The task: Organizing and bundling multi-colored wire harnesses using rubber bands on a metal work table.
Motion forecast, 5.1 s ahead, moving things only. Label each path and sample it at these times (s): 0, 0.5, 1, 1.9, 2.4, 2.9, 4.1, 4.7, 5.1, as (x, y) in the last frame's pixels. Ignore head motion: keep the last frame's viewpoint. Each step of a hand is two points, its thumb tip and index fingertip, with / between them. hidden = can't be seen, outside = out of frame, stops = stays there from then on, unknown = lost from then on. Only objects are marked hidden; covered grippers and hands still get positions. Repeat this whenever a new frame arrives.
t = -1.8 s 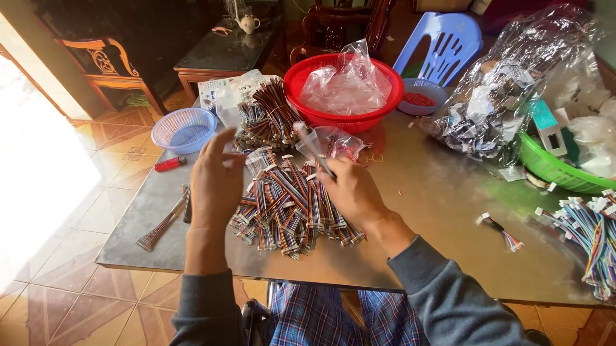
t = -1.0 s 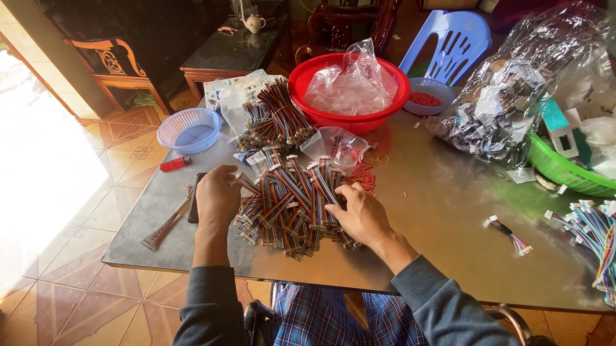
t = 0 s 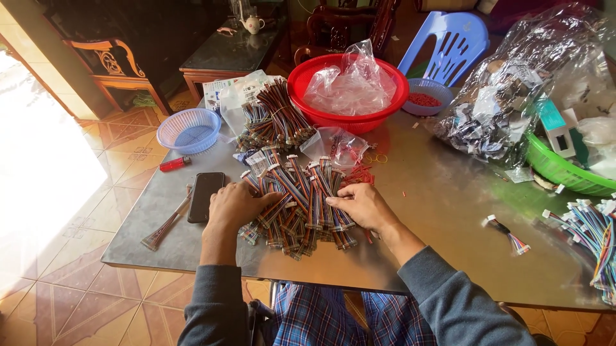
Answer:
large bunch of multi-colored wire harnesses: (295, 205) (295, 201) (285, 193) (290, 177) (291, 188) (288, 190) (387, 177) (377, 176) (366, 177)
left hand: (285, 193)/(256, 199) (299, 190)/(261, 201) (299, 198)/(281, 197) (311, 207)/(300, 181) (317, 205)/(288, 208) (304, 205)/(278, 200) (407, 218)/(393, 193) (391, 222)/(371, 222) (376, 217)/(367, 191)
right hand: (327, 199)/(337, 193) (316, 193)/(332, 191) (297, 194)/(306, 195) (263, 185)/(305, 175) (283, 185)/(304, 178) (277, 193)/(305, 194) (380, 208)/(399, 185) (376, 201)/(382, 175) (359, 203)/(371, 169)

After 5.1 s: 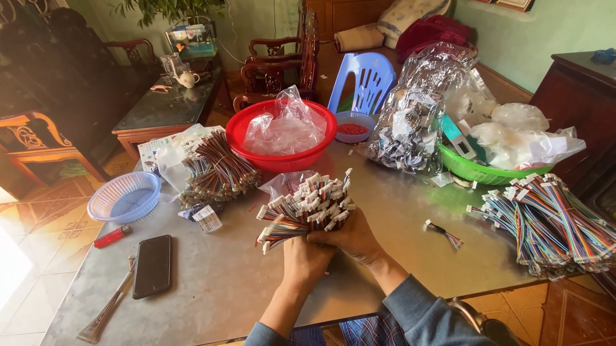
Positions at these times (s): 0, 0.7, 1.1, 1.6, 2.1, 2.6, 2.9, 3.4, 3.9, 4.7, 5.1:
large bunch of multi-colored wire harnesses: (310, 211) (312, 213) (317, 220) (312, 220) (309, 217) (314, 214) (316, 211) (313, 209) (311, 208) (325, 209) (318, 214)
left hand: (328, 246)/(317, 223) (343, 225)/(310, 214) (340, 234)/(317, 218) (335, 232)/(315, 209) (340, 230)/(320, 212) (332, 236)/(310, 222) (337, 232)/(307, 213) (339, 236)/(320, 230) (340, 230)/(324, 229) (351, 234)/(312, 200) (350, 235)/(322, 218)
right hand: (307, 238)/(313, 202) (348, 181)/(326, 178) (327, 190)/(327, 183) (331, 181)/(324, 181) (323, 208)/(327, 177) (299, 233)/(336, 177) (304, 222)/(336, 180) (304, 218)/(330, 174) (309, 207)/(328, 176) (317, 221)/(346, 169) (314, 227)/(335, 171)

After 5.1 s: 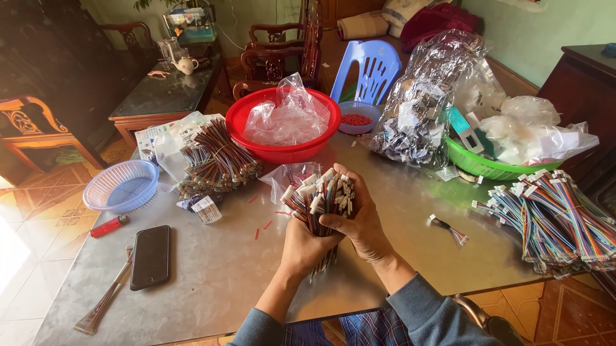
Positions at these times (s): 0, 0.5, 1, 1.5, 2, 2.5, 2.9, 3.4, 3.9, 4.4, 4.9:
large bunch of multi-colored wire harnesses: (321, 207) (310, 209) (306, 207) (313, 209) (310, 206) (305, 209) (314, 210) (307, 212) (307, 213) (306, 220) (303, 214)
left hand: (354, 229)/(326, 210) (337, 223)/(326, 215) (342, 210)/(328, 204) (347, 219)/(332, 213) (349, 217)/(332, 202) (334, 218)/(322, 207) (342, 223)/(327, 202) (345, 219)/(333, 207) (340, 219)/(326, 209) (334, 212)/(310, 180) (336, 210)/(320, 185)
right hand: (317, 220)/(340, 163) (330, 191)/(332, 163) (318, 200)/(323, 160) (329, 204)/(335, 171) (321, 199)/(331, 156) (326, 194)/(321, 202) (339, 179)/(323, 179) (335, 199)/(316, 188) (354, 184)/(348, 160) (290, 250)/(285, 181) (290, 247)/(284, 182)

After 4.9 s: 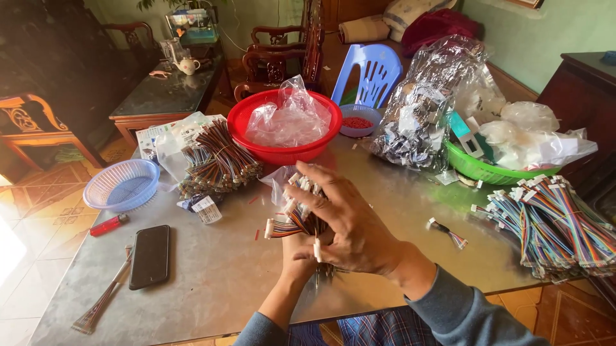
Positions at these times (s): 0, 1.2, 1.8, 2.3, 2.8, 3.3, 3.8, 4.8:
large bunch of multi-colored wire harnesses: (306, 219) (304, 215) (272, 210) (280, 213) (296, 217) (299, 219) (300, 216) (314, 220)
single wire harness: hidden (349, 233) (354, 240) (371, 218) (328, 235) hidden hidden hidden
left hand: (338, 216)/(323, 190) (343, 228)/(331, 212) (308, 203)/(291, 201) (311, 209)/(297, 209) (325, 201)/(310, 211) (323, 205)/(320, 206) (310, 196)/(315, 204) (338, 220)/(329, 212)
right hand: (293, 252)/(287, 187) (331, 195)/(328, 208) (348, 237)/(365, 225) (367, 211)/(364, 204) (317, 212)/(312, 220) (319, 239)/(317, 227) (313, 254)/(316, 228) (310, 185)/(317, 176)

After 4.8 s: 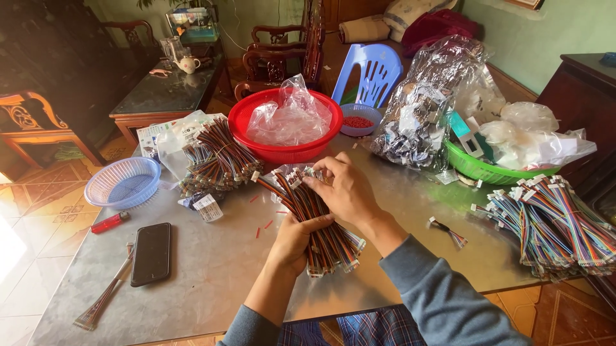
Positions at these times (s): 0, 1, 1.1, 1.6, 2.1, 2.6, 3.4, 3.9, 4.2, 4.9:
large bunch of multi-colored wire harnesses: (313, 216) (302, 219) (302, 217) (308, 213) (325, 208) (330, 193) (283, 190) (265, 180) (305, 198) (308, 202)
single wire harness: hidden (345, 167) (338, 187) (332, 222) hidden hidden hidden hidden hidden hidden
left hand: (337, 216)/(328, 208) (325, 209)/(319, 208) (326, 209)/(320, 206) (329, 213)/(318, 211) (355, 215)/(339, 205) (349, 224)/(318, 190) (301, 196)/(287, 181) (298, 199)/(284, 187) (335, 214)/(308, 192) (334, 214)/(313, 199)
right hand: (309, 181)/(316, 172) (381, 177)/(383, 178) (366, 199)/(372, 202) (345, 238)/(340, 235) (310, 230)/(320, 190) (296, 208)/(308, 167) (289, 208)/(304, 171) (318, 196)/(307, 198) (346, 157)/(310, 155) (359, 167)/(320, 167)

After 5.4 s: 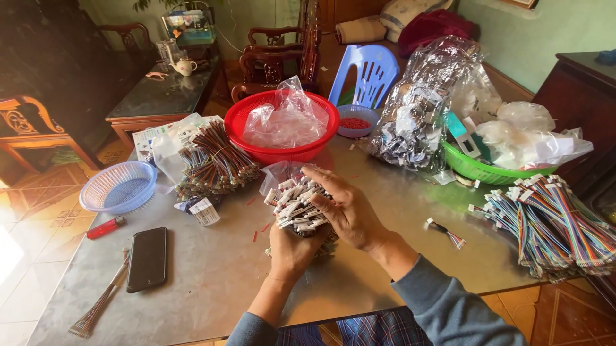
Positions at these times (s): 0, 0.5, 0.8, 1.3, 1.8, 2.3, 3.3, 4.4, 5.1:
large bunch of multi-colored wire harnesses: (301, 210) (297, 211) (302, 210) (288, 209) (276, 212) (271, 210) (311, 230) (327, 253) (314, 209)
single wire harness: hidden hidden hidden (360, 222) (360, 222) (349, 204) hidden hidden hidden
left hand: (334, 219)/(312, 205) (325, 227)/(312, 216) (329, 218)/(314, 206) (316, 202)/(299, 195) (296, 197)/(290, 197) (275, 187)/(278, 195) (328, 227)/(325, 211) (351, 250)/(354, 239) (337, 223)/(319, 189)
right hand: (312, 198)/(303, 167) (287, 238)/(268, 163) (313, 204)/(287, 168) (292, 263)/(310, 197) (289, 243)/(291, 215) (355, 207)/(348, 213) (335, 209)/(339, 176) (317, 216)/(313, 188) (305, 226)/(302, 219)

